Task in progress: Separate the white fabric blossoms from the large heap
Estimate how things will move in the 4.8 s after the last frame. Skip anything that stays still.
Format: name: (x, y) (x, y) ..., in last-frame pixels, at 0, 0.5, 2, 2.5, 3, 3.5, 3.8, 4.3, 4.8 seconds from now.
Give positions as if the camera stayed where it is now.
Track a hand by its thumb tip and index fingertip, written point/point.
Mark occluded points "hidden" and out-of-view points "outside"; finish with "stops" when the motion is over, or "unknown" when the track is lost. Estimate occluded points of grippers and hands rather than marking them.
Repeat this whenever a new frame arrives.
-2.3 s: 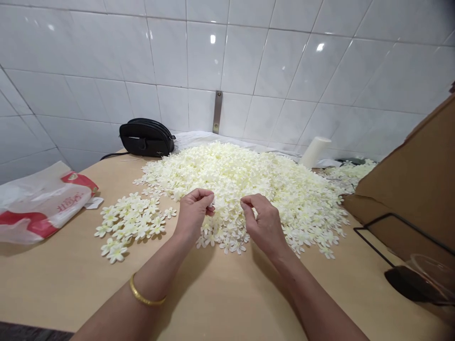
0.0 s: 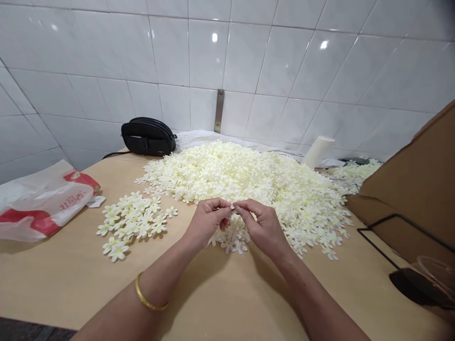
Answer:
left hand: (236, 209)/(235, 214) (236, 209)/(235, 214) (236, 208)/(237, 215) (236, 212)/(238, 218) (236, 206)/(234, 214) (235, 208)/(235, 214) (234, 206)/(234, 213) (233, 205)/(235, 211) (229, 201)/(231, 203)
right hand: (240, 208)/(230, 208) (239, 209)/(231, 209) (241, 208)/(236, 209) (238, 210)/(234, 213) (240, 210)/(235, 215) (240, 206)/(239, 210) (242, 202)/(239, 204) (244, 209)/(235, 209) (244, 209)/(236, 209)

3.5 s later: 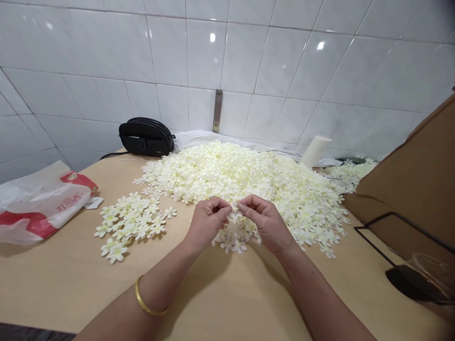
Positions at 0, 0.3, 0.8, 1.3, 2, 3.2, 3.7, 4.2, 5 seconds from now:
white fabric blossom: (235, 208) (236, 208) (232, 207) (231, 205) (234, 204) (233, 210) (235, 209) (233, 202) (221, 192)
left hand: (234, 208)/(234, 214) (233, 206)/(233, 213) (232, 205)/(234, 211) (228, 201)/(230, 204) (231, 207)/(229, 212) (236, 211)/(237, 213) (237, 210)/(237, 214) (231, 208)/(230, 212) (217, 194)/(215, 198)
right hand: (239, 206)/(238, 210) (241, 202)/(239, 204) (243, 209)/(234, 209) (244, 209)/(235, 210) (247, 207)/(240, 202) (237, 210)/(234, 215) (239, 208)/(236, 214) (240, 204)/(240, 210) (233, 194)/(227, 191)

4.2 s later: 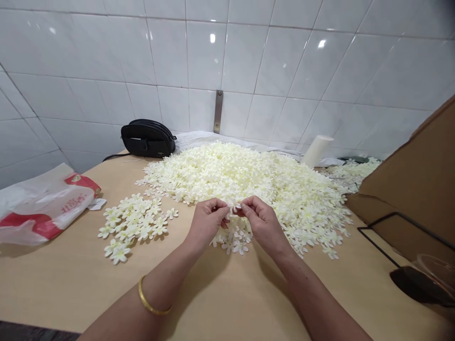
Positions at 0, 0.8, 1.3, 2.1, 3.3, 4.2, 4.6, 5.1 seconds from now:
white fabric blossom: (234, 204) (222, 194) hidden hidden hidden hidden hidden hidden
left hand: (232, 209)/(231, 214) (219, 196)/(216, 200) (223, 199)/(219, 191) (231, 210)/(228, 198) (235, 206)/(230, 214) (238, 212)/(236, 215) (236, 212)/(233, 215) (232, 207)/(226, 214)
right hand: (241, 205)/(241, 211) (234, 195)/(228, 193) (234, 177)/(231, 177) (244, 202)/(238, 199) (241, 211)/(229, 209) (242, 212)/(230, 215) (237, 213)/(230, 220) (269, 191)/(264, 193)

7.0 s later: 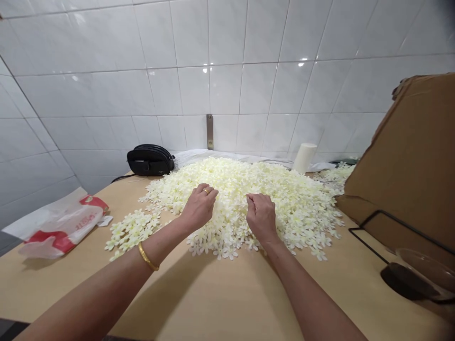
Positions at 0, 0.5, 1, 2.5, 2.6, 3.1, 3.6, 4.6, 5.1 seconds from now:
small stack of white fabric blossoms: hidden hidden (247, 214) (211, 277) (210, 278) (208, 285) (218, 276) (219, 294) (210, 285)
left hand: (211, 200)/(218, 197) (144, 276)/(144, 290) (160, 236)/(168, 233) (198, 283)/(206, 269) (192, 279)/(202, 270) (193, 285)/(200, 274) (213, 294)/(216, 276) (224, 299)/(224, 304) (215, 289)/(217, 299)
right hand: (249, 199)/(244, 200) (240, 205)/(238, 204) (238, 207)/(236, 206) (210, 303)/(204, 282) (207, 301)/(204, 282) (212, 299)/(209, 288) (228, 269)/(223, 278) (227, 296)/(216, 291) (216, 301)/(210, 288)

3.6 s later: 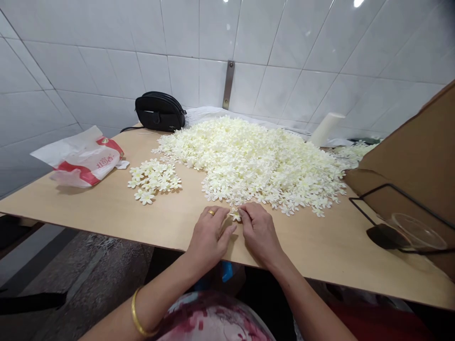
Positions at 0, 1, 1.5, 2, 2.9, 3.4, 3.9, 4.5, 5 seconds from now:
small stack of white fabric blossoms: (235, 214) (240, 223) (232, 217) (236, 213) (243, 232) (244, 230) (253, 230) (252, 191) (243, 174)
left hand: (232, 224)/(234, 214) (246, 225)/(243, 230) (236, 219)/(238, 226) (237, 218)/(240, 224) (241, 228)/(235, 198) (241, 224)/(238, 208) (247, 232)/(248, 229) (248, 189)/(250, 190) (246, 168)/(247, 173)
right hand: (244, 210)/(239, 217) (247, 225)/(236, 221) (238, 227)/(230, 220) (244, 218)/(234, 217) (248, 240)/(237, 219) (248, 234)/(241, 237) (255, 223)/(259, 242) (255, 183)/(261, 205) (246, 165)/(242, 185)

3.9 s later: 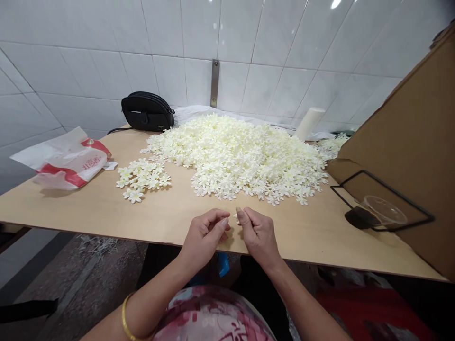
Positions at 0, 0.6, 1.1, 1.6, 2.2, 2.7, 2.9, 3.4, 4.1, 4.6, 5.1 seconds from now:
small stack of white fabric blossoms: (237, 219) (234, 183) (227, 168) stops
left hand: (230, 220)/(233, 219) (230, 180)/(233, 182) (229, 162)/(230, 167) (225, 160)/(224, 162) (221, 157)/(222, 165) (224, 159)/(225, 167) (228, 166)/(224, 171) (226, 167)/(222, 169) (220, 157)/(223, 166) (226, 165)/(223, 169) (222, 157)/(224, 169)
right hand: (239, 212)/(243, 229) (237, 175)/(244, 195) (229, 159)/(227, 178) (228, 163)/(230, 176) (229, 161)/(229, 170) (232, 161)/(231, 169) (231, 161)/(230, 169) (228, 163)/(227, 169) (230, 168)/(224, 171) stops

